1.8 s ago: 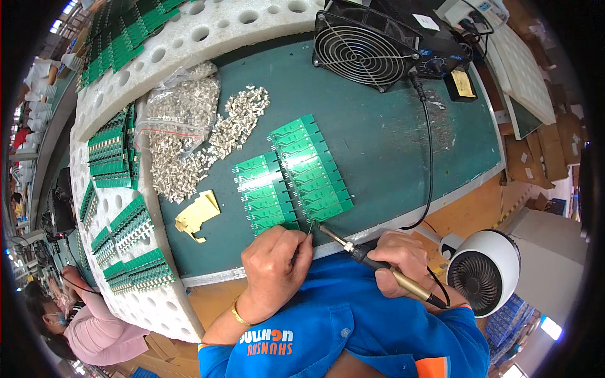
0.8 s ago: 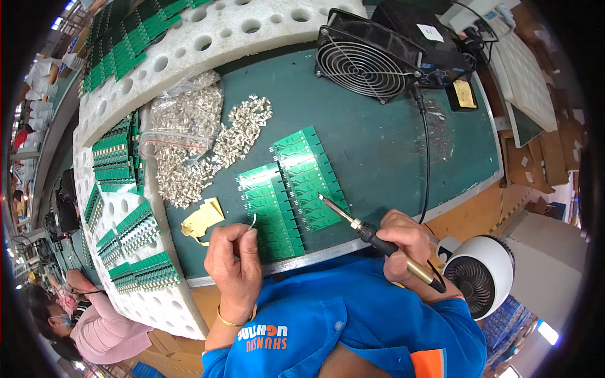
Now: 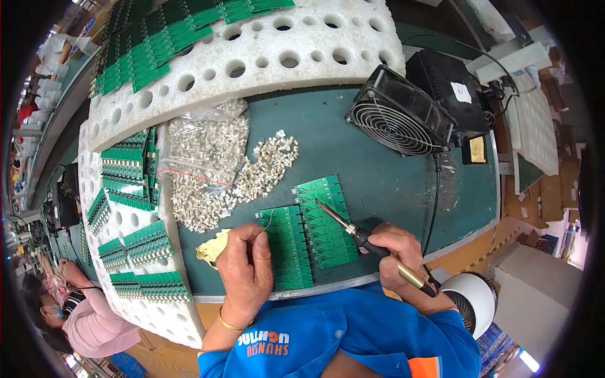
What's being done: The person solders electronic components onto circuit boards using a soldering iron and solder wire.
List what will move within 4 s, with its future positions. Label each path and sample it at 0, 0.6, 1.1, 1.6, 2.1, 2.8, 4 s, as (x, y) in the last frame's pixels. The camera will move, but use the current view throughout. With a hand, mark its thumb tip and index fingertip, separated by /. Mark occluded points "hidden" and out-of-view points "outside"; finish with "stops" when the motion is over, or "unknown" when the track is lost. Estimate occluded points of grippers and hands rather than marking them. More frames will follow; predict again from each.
soldering iron: (371, 245) (365, 231) (362, 225) (356, 230) (354, 232) (346, 238) (354, 235)
piece of solder wire: (268, 225) (274, 216) (279, 210) (284, 214) (290, 214) (291, 215) (287, 211)
left hand: (260, 234)/(259, 233) (265, 226)/(263, 226) (270, 219)/(269, 217) (280, 213)/(275, 201) (286, 205)/(290, 189) (284, 213)/(291, 190) (281, 209)/(289, 191)
right hand: (380, 268)/(371, 239) (366, 242)/(368, 226) (364, 232)/(363, 218) (356, 238)/(356, 222) (352, 242)/(353, 224) (338, 255)/(347, 233) (350, 257)/(356, 230)

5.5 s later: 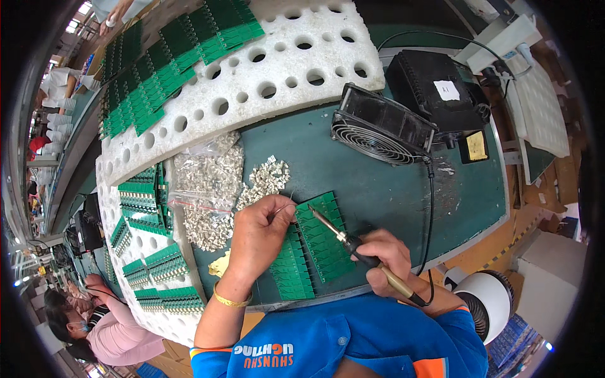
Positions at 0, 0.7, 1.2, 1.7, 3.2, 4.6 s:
soldering iron: (361, 252) (356, 270) (356, 277) (376, 279) (344, 250) (329, 275)
piece of solder wire: (286, 206) (277, 224) (277, 234) (283, 237) hidden (268, 238)
green circuit board panel: (325, 236) (324, 246) (322, 251) (325, 253) (303, 255) (307, 237)
left hand: (292, 209)/(291, 211) (282, 227)/(284, 225) (281, 235)/(282, 232) (285, 236)/(286, 232) (287, 262)/(279, 239) (286, 245)/(275, 221)
right hand: (366, 278)/(361, 247) (370, 299)/(357, 265) (366, 301)/(357, 272) (379, 305)/(375, 278) (331, 265)/(342, 255) (338, 308)/(329, 272)

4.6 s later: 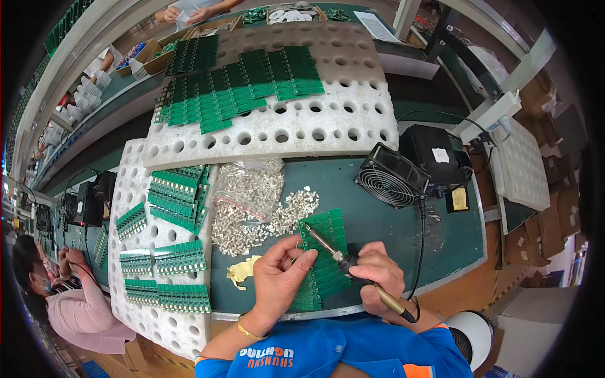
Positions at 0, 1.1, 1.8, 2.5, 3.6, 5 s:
soldering iron: (354, 269) (358, 274) (362, 274) (360, 273) (374, 275) (373, 267)
piece of solder wire: (297, 247) (307, 248) (309, 249) (307, 249) (290, 250) (288, 249)
green circuit board panel: (326, 252) (334, 253) (337, 258) (336, 259) (325, 264) (323, 262)
left hand: (312, 254)/(305, 235) (321, 256)/(312, 238) (323, 260)/(315, 240) (320, 261)/(314, 242) (308, 259)/(307, 238) (306, 256)/(303, 240)
right hand: (360, 295)/(352, 269) (351, 294)/(355, 276) (359, 290)/(363, 276) (358, 289)/(361, 275) (379, 297)/(376, 274) (384, 288)/(374, 265)

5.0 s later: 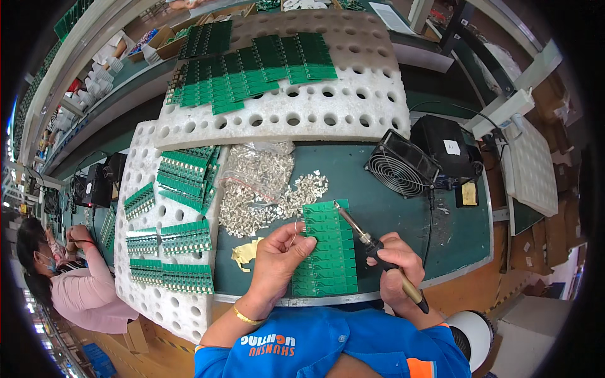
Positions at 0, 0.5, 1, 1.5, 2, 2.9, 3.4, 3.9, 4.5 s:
soldering iron: (379, 254) (375, 245) (370, 232) (369, 234) (378, 235) (370, 246) (368, 247) (369, 245) (372, 240)
green circuit board panel: (329, 248) (329, 248) (333, 238) (331, 242) (329, 241) (327, 238) stops
right hand: (389, 276)/(380, 252) (357, 275)/(366, 251) (349, 250)/(360, 236) (346, 254)/(361, 239) (364, 259)/(371, 242) (350, 277)/(364, 253) (346, 263)/(360, 253) (349, 257)/(360, 249) (353, 253)/(364, 243)

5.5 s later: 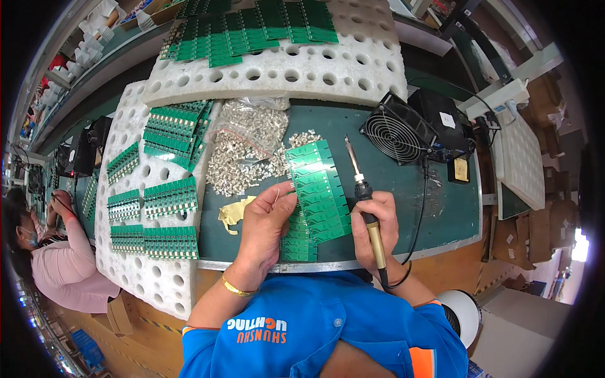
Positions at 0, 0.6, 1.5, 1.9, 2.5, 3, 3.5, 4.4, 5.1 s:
soldering iron: (366, 200) (367, 200) (354, 200) (352, 203) (358, 201) (368, 173) (365, 165) (363, 244) (358, 244)
piece of solder wire: (277, 196) (272, 195) (264, 194) (263, 194) (265, 192) (272, 186) (277, 194) (260, 182) (257, 184)
green circuit board panel: (319, 191) (315, 190) (306, 182) (304, 183) (306, 178) (301, 171) (290, 171) (266, 156) (262, 156)
left hand: (294, 195)/(299, 185) (290, 194)/(295, 183) (284, 189)/(286, 178) (281, 190)/(285, 180) (285, 188)/(283, 174) (295, 198)/(287, 173) (296, 200)/(300, 203) (273, 186)/(282, 188) (273, 186)/(282, 187)
right hand: (351, 214)/(360, 202) (350, 217)/(356, 203) (328, 228)/(341, 203) (324, 232)/(339, 209) (326, 227)/(345, 208) (336, 198)/(354, 176) (339, 191)/(356, 165) (372, 258)/(359, 248) (365, 252)/(356, 247)

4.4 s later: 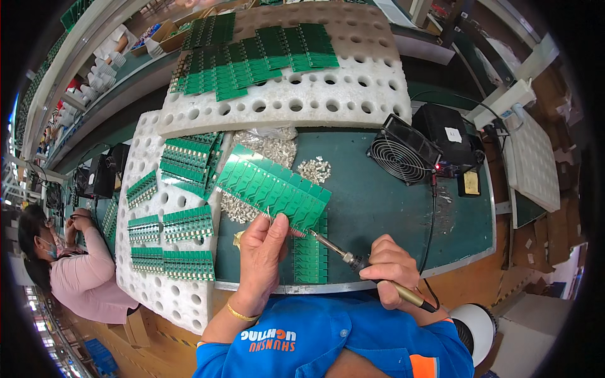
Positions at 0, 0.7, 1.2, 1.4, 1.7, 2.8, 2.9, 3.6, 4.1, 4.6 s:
soldering iron: (367, 268) (363, 268) (363, 265) (363, 265) (363, 265) (368, 249) (365, 239) (316, 209) (317, 211) (320, 216)
piece of solder wire: (268, 212) (266, 213) (267, 211) (268, 212) (268, 211) (265, 216) (265, 217) (262, 221) (253, 215) (259, 210)
left hand: (280, 215)/(290, 217) (280, 215)/(290, 216) (280, 214)/(290, 216) (280, 215)/(290, 217) (282, 215)/(292, 212) (279, 217)/(289, 215) (279, 217)/(289, 215) (275, 221)/(285, 220) (266, 217)/(277, 212) (265, 212)/(281, 200)
right hand: (375, 282)/(363, 272) (370, 275)/(360, 271) (369, 275)/(361, 270) (368, 275)/(359, 271) (368, 274)/(359, 270) (365, 280)/(361, 258) (352, 268)/(356, 250) (301, 248)/(299, 217) (301, 242)/(300, 221) (303, 242)/(304, 226)

